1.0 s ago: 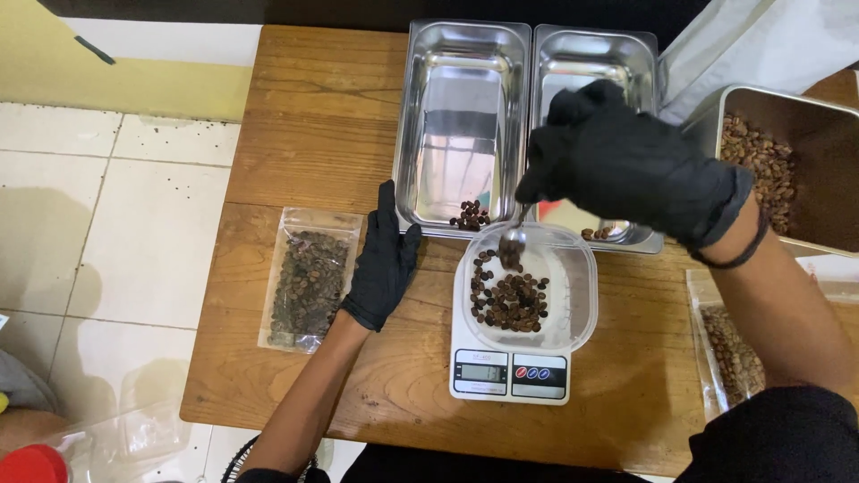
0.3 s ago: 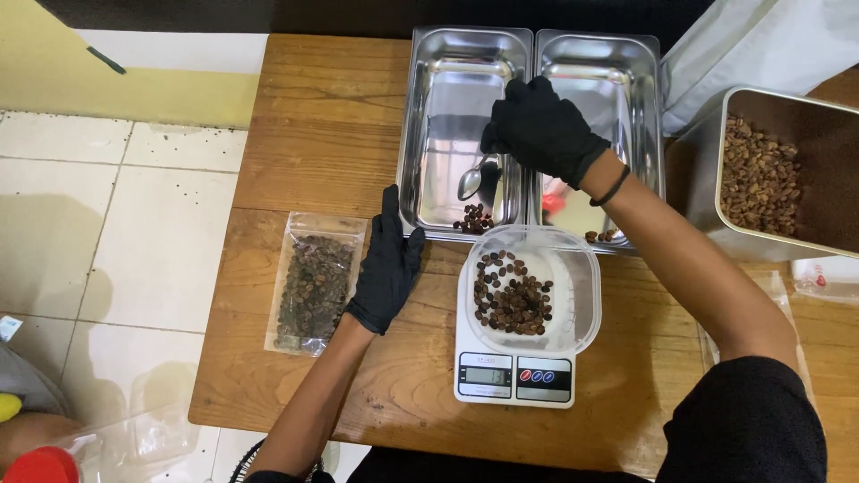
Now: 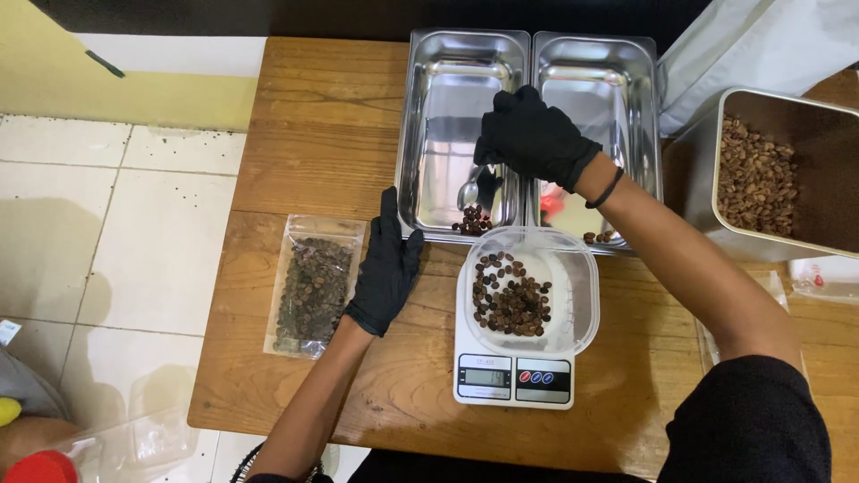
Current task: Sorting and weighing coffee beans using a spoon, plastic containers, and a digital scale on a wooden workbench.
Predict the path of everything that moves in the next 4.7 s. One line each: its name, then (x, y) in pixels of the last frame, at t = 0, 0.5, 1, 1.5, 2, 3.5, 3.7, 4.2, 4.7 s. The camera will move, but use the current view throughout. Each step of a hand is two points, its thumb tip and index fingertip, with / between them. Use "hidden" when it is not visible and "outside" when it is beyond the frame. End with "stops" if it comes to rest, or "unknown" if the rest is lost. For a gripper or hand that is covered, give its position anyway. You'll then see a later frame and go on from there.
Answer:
metal spoon: (472, 185) (497, 200) (504, 192) (522, 190) (493, 196) (506, 192) (515, 176) (499, 179) (482, 195)
right hand: (487, 156)/(483, 154) (492, 177)/(499, 157) (516, 166)/(511, 152) (573, 143)/(532, 151) (553, 136)/(503, 153) (529, 167)/(515, 153) (548, 130)/(530, 143) (542, 147)/(521, 141) (505, 160)/(502, 148)

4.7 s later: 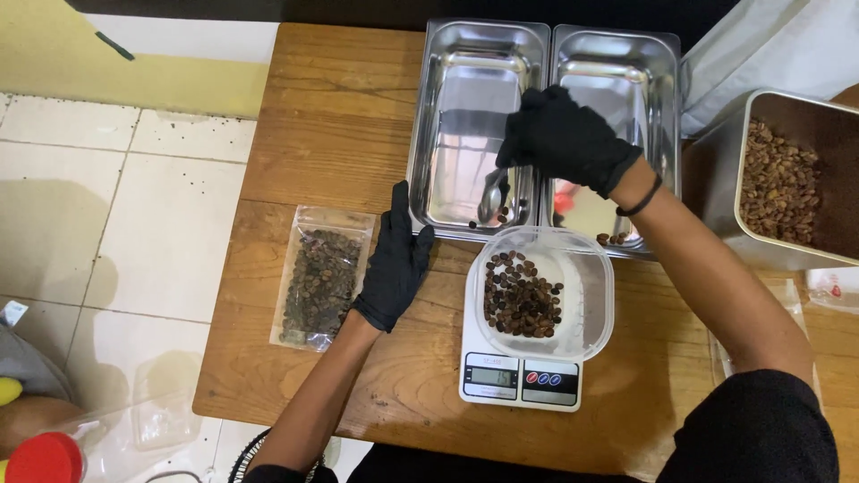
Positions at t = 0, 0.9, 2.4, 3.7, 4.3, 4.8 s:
metal spoon: (494, 192) (516, 199) (499, 204) (557, 262) (596, 282) (553, 303)
left hand: (427, 231)/(398, 187) (429, 225)/(402, 184) (428, 224)/(401, 181) (424, 230)/(391, 184) (441, 240)/(409, 189) (445, 248)/(416, 190)
right hand: (519, 156)/(516, 144) (515, 171)/(515, 145) (507, 165)/(511, 151) (666, 243)/(612, 234) (671, 289)/(664, 273) (598, 297)/(598, 288)

